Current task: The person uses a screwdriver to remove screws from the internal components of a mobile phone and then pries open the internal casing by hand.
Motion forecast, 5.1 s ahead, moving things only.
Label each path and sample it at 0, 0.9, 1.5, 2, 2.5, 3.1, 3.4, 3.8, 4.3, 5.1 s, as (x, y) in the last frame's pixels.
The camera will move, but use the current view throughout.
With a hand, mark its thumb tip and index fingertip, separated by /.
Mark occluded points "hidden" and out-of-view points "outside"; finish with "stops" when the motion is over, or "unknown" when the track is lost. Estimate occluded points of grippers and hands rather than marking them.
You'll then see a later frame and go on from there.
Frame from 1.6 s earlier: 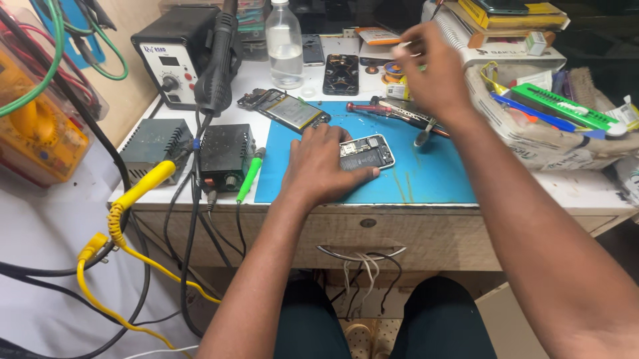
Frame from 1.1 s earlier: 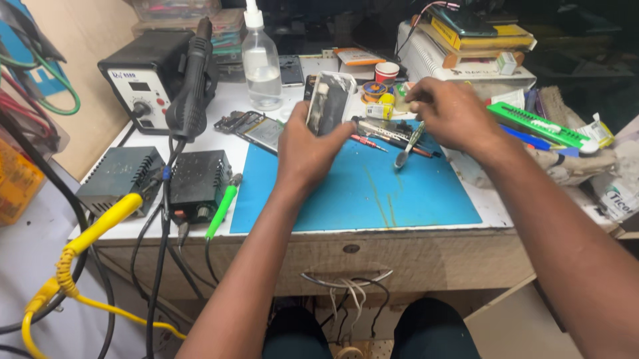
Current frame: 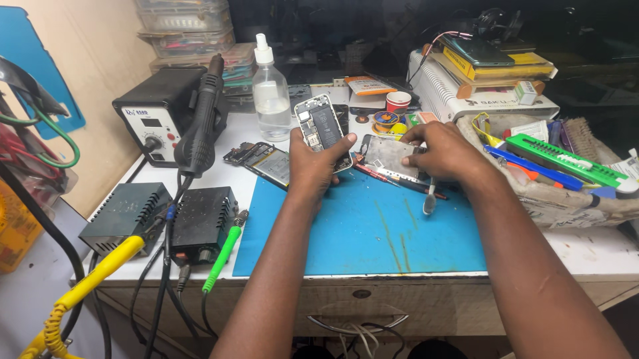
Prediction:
opened white phone body: (321, 130) (329, 137) (334, 136) (335, 130) (339, 132) (338, 129) (350, 129) (361, 130) (330, 132) (324, 141)
phone screen panel with metal backplate: (390, 157) (397, 111) (390, 113) (386, 120) (388, 115) (391, 113) (398, 123) (392, 127) (416, 108) (400, 97)
left hand: (355, 136)/(322, 131) (317, 116)/(328, 120) (321, 118)/(332, 121) (336, 133)/(334, 117) (352, 150)/(331, 120) (347, 140)/(332, 116) (343, 144)/(344, 111) (357, 153)/(357, 116) (339, 142)/(314, 129) (320, 126)/(320, 118)
right hand: (405, 163)/(407, 140) (395, 123)/(424, 81) (388, 125)/(387, 106) (388, 120)/(388, 113) (390, 115)/(391, 109) (396, 113)/(403, 96) (397, 120)/(387, 116) (386, 120)/(379, 125) (415, 116)/(410, 98) (401, 110)/(406, 86)

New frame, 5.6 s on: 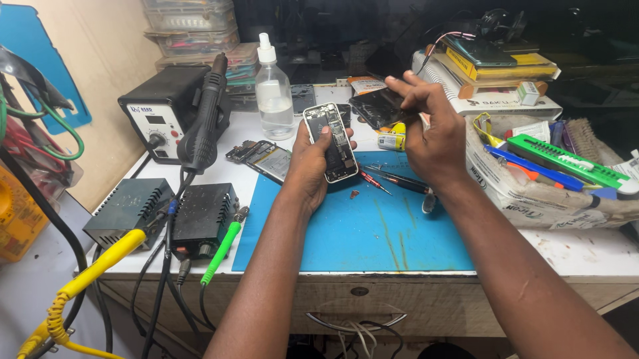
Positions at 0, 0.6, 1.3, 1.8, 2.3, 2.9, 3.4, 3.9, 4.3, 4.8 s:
opened white phone body: (332, 143) (329, 141) (323, 136) (337, 158) (351, 153) (333, 139) (346, 151) (357, 151) stops
phone screen panel with metal backplate: (383, 107) (434, 87) (410, 105) (379, 130) (379, 128) (387, 123) (373, 128) (370, 124) (377, 125) (381, 126)
left hand: (325, 126)/(329, 116) (301, 109)/(342, 118) (309, 110)/(331, 124) (303, 116)/(346, 138) (313, 113)/(362, 131) (375, 125)/(321, 126) (314, 108)/(364, 125) (318, 110)/(373, 122) (324, 114)/(384, 121) (321, 108)/(382, 115)
right hand: (413, 109)/(409, 103) (437, 82)/(436, 85) (433, 86)/(408, 95) (378, 124)/(379, 118) (379, 127)/(390, 113) (385, 120)/(396, 108) (373, 129)/(381, 115) (370, 133)/(370, 122) (365, 131)/(367, 121) (366, 130)/(369, 122)

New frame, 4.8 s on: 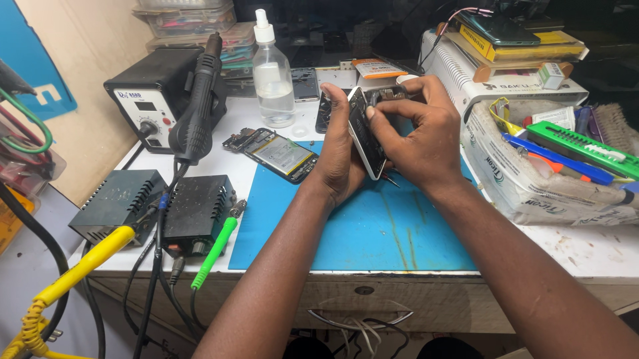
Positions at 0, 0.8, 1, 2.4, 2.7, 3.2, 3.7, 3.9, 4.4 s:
opened white phone body: (365, 134) (357, 132) (346, 125) (352, 227) stops
phone screen panel with metal backplate: (391, 110) (391, 112) (426, 94) (378, 133) (348, 151) (323, 149) (328, 151) (319, 147) (319, 144)
left hand: (324, 89)/(392, 97) (323, 90)/(374, 95) (348, 97)/(344, 88) (381, 149)/(343, 111) (381, 152)/(367, 133) (342, 140)/(331, 133) (347, 143)/(319, 135) (332, 134)/(313, 133) (314, 129)/(308, 141)
right hand: (375, 114)/(378, 105) (385, 105)/(410, 73) (428, 79)/(437, 68) (381, 126)/(388, 129) (372, 138)/(357, 138) (369, 180)/(356, 159) (367, 180)/(352, 159) (366, 180)/(352, 158) (364, 178)/(352, 146)

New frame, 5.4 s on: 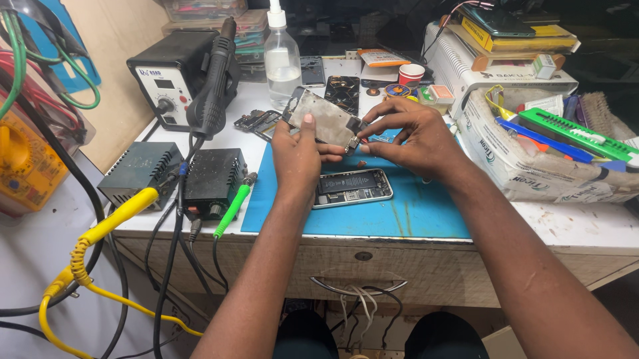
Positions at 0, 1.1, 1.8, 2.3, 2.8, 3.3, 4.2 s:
phone screen panel with metal backplate: (323, 120) (332, 128) (356, 150) stops
left hand: (308, 112)/(311, 119) (349, 111)/(327, 115) (384, 147)/(355, 132) (387, 152)/(359, 135) (389, 150)/(359, 136) (386, 147)/(357, 130) (385, 154)/(360, 131)
right hand: (368, 153)/(362, 137) (403, 122)/(396, 118) (410, 207)/(399, 199) (398, 214)/(392, 195) (396, 216)/(392, 189) stops

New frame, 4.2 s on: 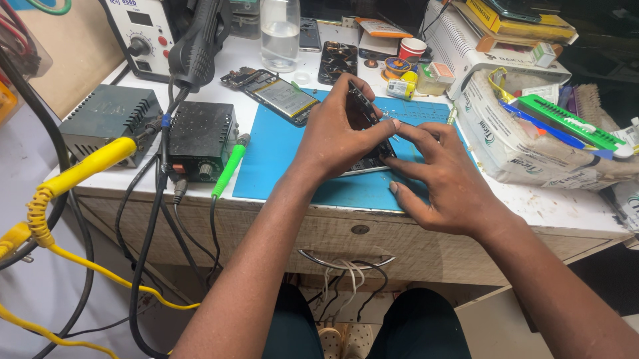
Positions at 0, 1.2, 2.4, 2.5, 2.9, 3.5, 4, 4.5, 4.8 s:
phone screen panel with metal backplate: (366, 119) (372, 118) (371, 118) (370, 118) (371, 120) (362, 105) (360, 105) (384, 115) (409, 103)
left hand: (395, 126)/(368, 99) (402, 130)/(372, 109) (404, 130)/(373, 110) (404, 131)/(373, 111) (408, 128)/(374, 104) (384, 83)/(354, 87) (382, 85)/(347, 83) (410, 126)/(356, 49) (371, 100)/(372, 97)
right hand: (397, 190)/(392, 165) (398, 184)/(393, 165) (385, 183)/(389, 164) (383, 181)/(390, 164) (384, 182)/(395, 161) (395, 162)/(417, 130) (388, 152)/(396, 116) (391, 151)/(390, 112) (407, 125)/(396, 97)

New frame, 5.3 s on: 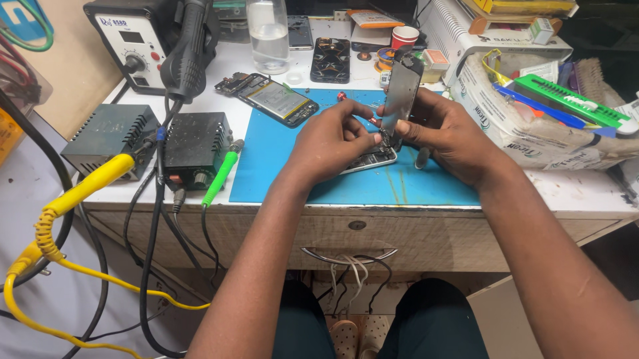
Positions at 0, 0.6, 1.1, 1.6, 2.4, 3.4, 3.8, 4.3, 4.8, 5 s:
left hand: (379, 144)/(369, 121) (379, 154)/(370, 124) (380, 151)/(367, 125) (378, 153)/(366, 124) (377, 149)/(366, 124) (379, 153)/(366, 132) (385, 151)/(366, 135) (380, 153)/(370, 136) stops
right hand: (400, 127)/(389, 101) (395, 134)/(386, 108) (393, 135)/(386, 108) (392, 137)/(385, 105) (391, 141)/(385, 104) stops

